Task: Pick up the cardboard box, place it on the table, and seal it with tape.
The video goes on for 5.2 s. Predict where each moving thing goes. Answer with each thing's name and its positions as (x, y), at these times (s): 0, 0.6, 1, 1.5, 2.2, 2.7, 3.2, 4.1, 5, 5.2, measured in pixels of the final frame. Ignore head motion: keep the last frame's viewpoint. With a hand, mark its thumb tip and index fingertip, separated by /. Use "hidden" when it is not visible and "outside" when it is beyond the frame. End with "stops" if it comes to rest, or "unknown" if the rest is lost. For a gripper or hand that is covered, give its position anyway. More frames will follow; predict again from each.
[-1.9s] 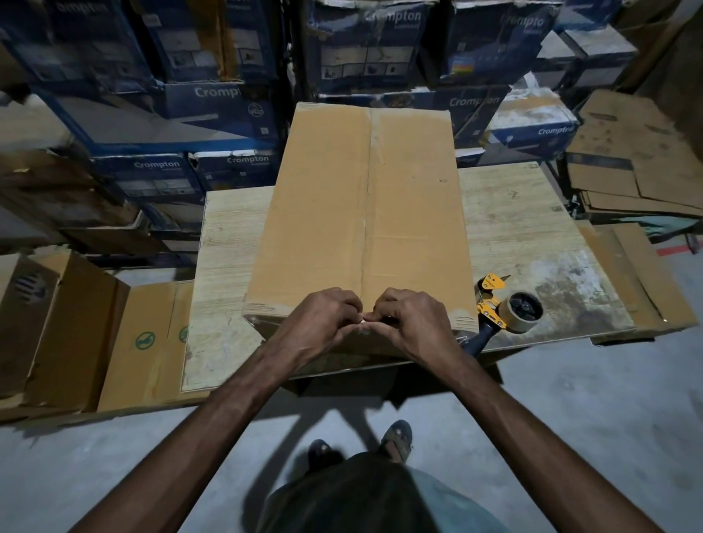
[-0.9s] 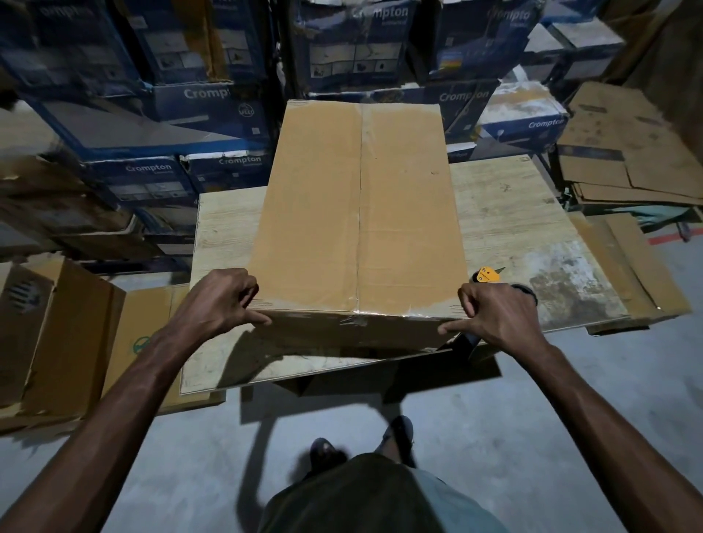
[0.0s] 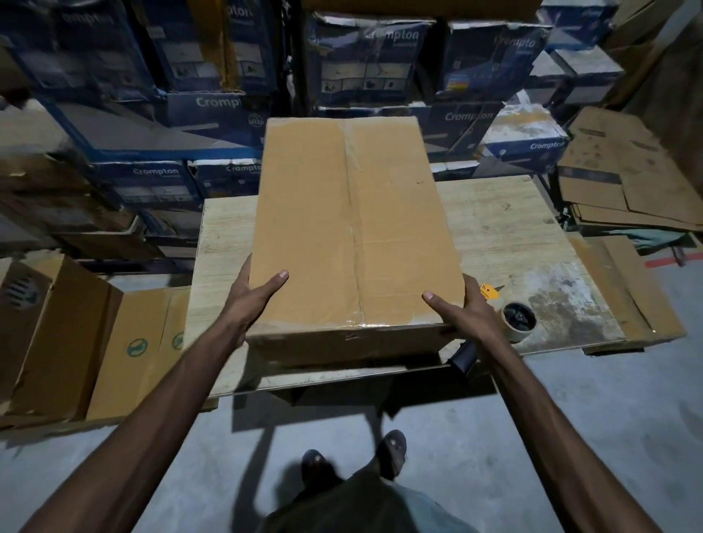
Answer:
large tan cardboard box: (354, 233) (292, 261) (300, 257) (314, 241) (363, 249) (380, 244) (377, 245) (375, 235) stops
yellow and black tape dispenser: (500, 319) (500, 319) (500, 319) (500, 319) (500, 319) (499, 324) (515, 321) (476, 325) (393, 344) (376, 345)
left hand: (287, 268)/(260, 251) (380, 325)/(321, 343) (256, 258)/(227, 236) (215, 256)/(153, 249) (376, 345)/(368, 366) (420, 339)/(417, 358) (419, 337)/(414, 366) (383, 294)/(402, 310) (346, 340)/(352, 335) (330, 343)/(338, 337)
right hand: (427, 291)/(450, 275) (406, 230)/(427, 202) (310, 341)/(324, 290) (349, 311)/(347, 279) (454, 232)/(461, 213) (493, 330)/(515, 335) (499, 330)/(498, 325) (455, 359)/(469, 319) (430, 362)/(440, 325) (425, 366)/(430, 339)

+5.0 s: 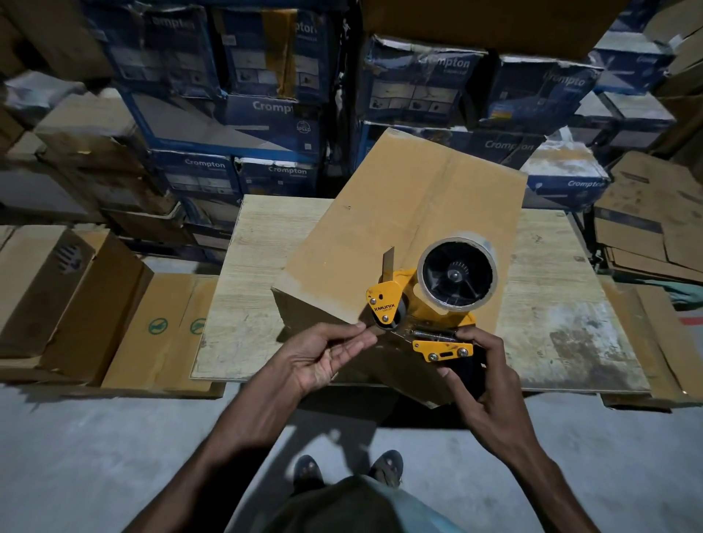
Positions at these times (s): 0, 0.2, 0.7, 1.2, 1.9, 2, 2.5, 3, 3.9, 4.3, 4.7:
yellow and black tape dispenser: (436, 308) (418, 318) (382, 307) (360, 295) (341, 289) (341, 290) (340, 290) (341, 292) (363, 307) (414, 329) (437, 340)
left hand: (365, 339)/(370, 335) (348, 341)/(356, 336) (294, 299)/(297, 299) (268, 276)/(270, 278) (266, 284)/(267, 285) (268, 286)/(269, 289) (273, 293)/(267, 291) (286, 313)/(262, 271) (294, 306)/(313, 287) (296, 307)/(313, 288) (315, 317)/(320, 293)
right hand: (445, 372)/(460, 336) (439, 376)/(448, 349) (429, 360)/(426, 332) (411, 353)/(411, 327) (404, 351)/(395, 319) (404, 353)/(394, 319) (404, 352)/(395, 317) (398, 350)/(387, 313) (413, 363)/(400, 327) (465, 393)/(448, 351) (484, 402)/(466, 360)

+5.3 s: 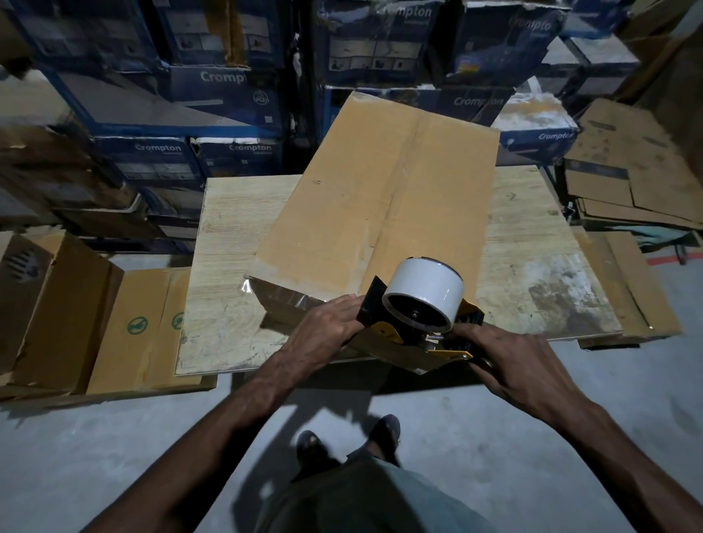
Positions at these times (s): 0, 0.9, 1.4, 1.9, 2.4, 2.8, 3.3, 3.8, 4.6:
large tan cardboard box: (379, 220) (381, 221) (386, 224) (391, 226) (393, 221) (397, 217) (395, 221) (403, 221) (397, 223)
yellow and black tape dispenser: (423, 316) (492, 343) (549, 356) (535, 381) (519, 373) (517, 378) (545, 366) (515, 314) (525, 312)
left hand: (355, 332)/(372, 314) (406, 357)/(418, 339) (401, 340)/(433, 324) (402, 346)/(434, 327) (420, 352)/(443, 329) (419, 340)/(447, 329) (425, 349)/(446, 326) (451, 358)/(463, 318) (263, 296)/(294, 257)
right hand: (470, 366)/(450, 330) (553, 410)/(524, 360) (622, 428)/(582, 367) (570, 432)/(562, 399) (535, 397)/(544, 400) (537, 425)/(532, 405) (513, 379)/(528, 377) (489, 319)/(511, 328) (476, 356)/(467, 311)

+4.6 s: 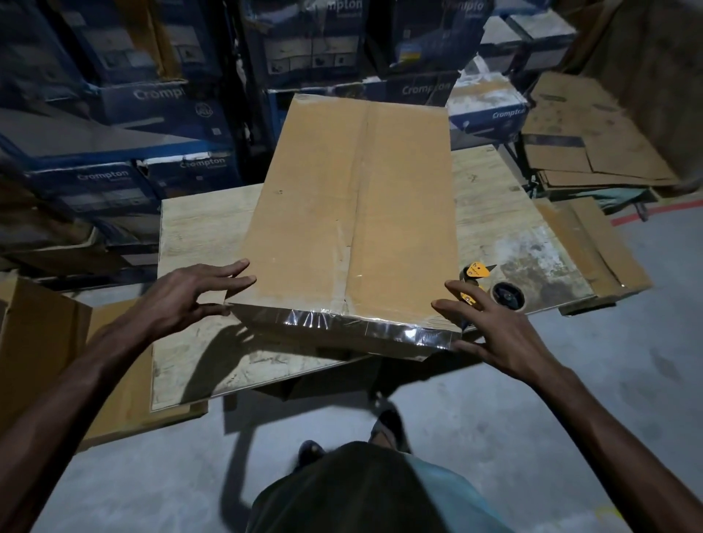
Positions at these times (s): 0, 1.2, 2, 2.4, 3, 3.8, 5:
large tan cardboard box: (354, 222) (356, 221) (357, 219) (357, 221) (358, 219) (358, 221) (314, 242)
left hand: (228, 317)/(253, 271) (303, 305)/(315, 294) (335, 321)/(340, 318) (286, 320)/(270, 287) (267, 323)/(271, 249) (283, 247)/(267, 227) (259, 257)/(242, 250)
right hand: (452, 344)/(437, 301) (389, 313)/(389, 304) (353, 317)/(366, 308) (418, 330)/(424, 300) (433, 336)/(457, 285) (427, 266)/(456, 252) (369, 235)/(400, 232)

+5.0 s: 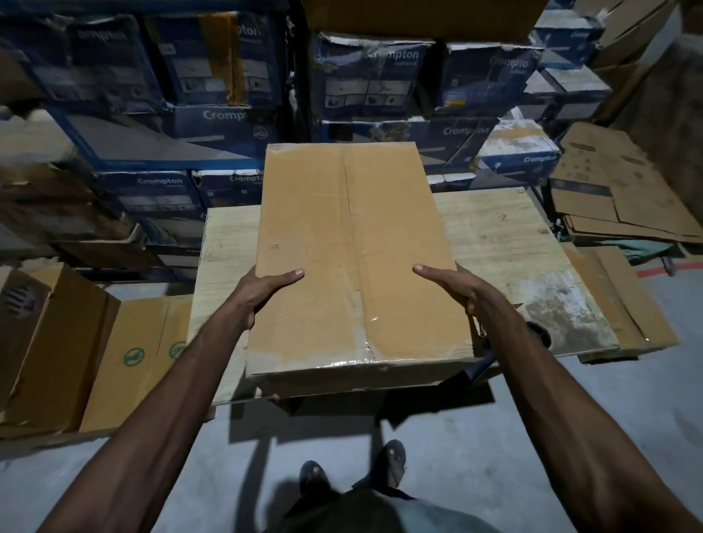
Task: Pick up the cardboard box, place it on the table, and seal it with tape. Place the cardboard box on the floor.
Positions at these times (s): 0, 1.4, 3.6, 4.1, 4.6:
large tan cardboard box: (357, 264) outside (702, 255) outside outside
left hand: (307, 272)/(288, 264) outside (658, 289)/(642, 278) (656, 291)/(641, 282) (683, 283)/(653, 271)
right hand: (411, 262)/(436, 262) outside outside outside outside

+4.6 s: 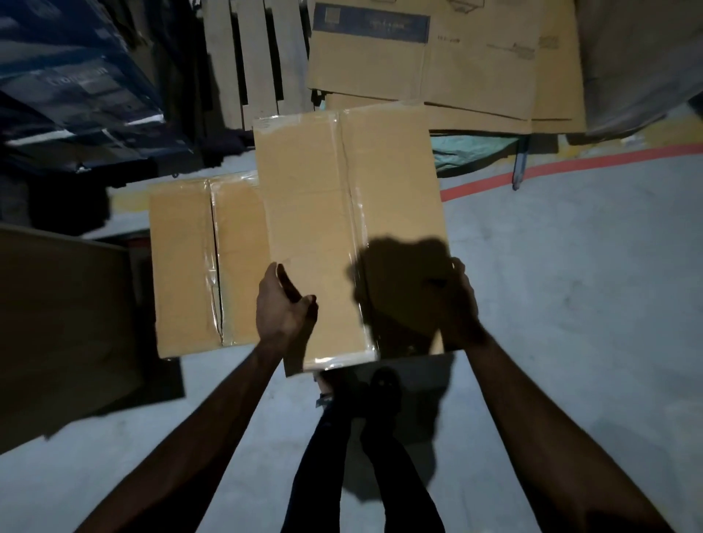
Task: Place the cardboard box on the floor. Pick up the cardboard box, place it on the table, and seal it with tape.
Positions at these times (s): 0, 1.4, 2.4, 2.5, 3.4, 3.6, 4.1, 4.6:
left hand: (313, 297)/(274, 267) outside outside outside outside outside outside outside
right hand: (428, 279)/(436, 268) outside outside outside outside outside outside outside

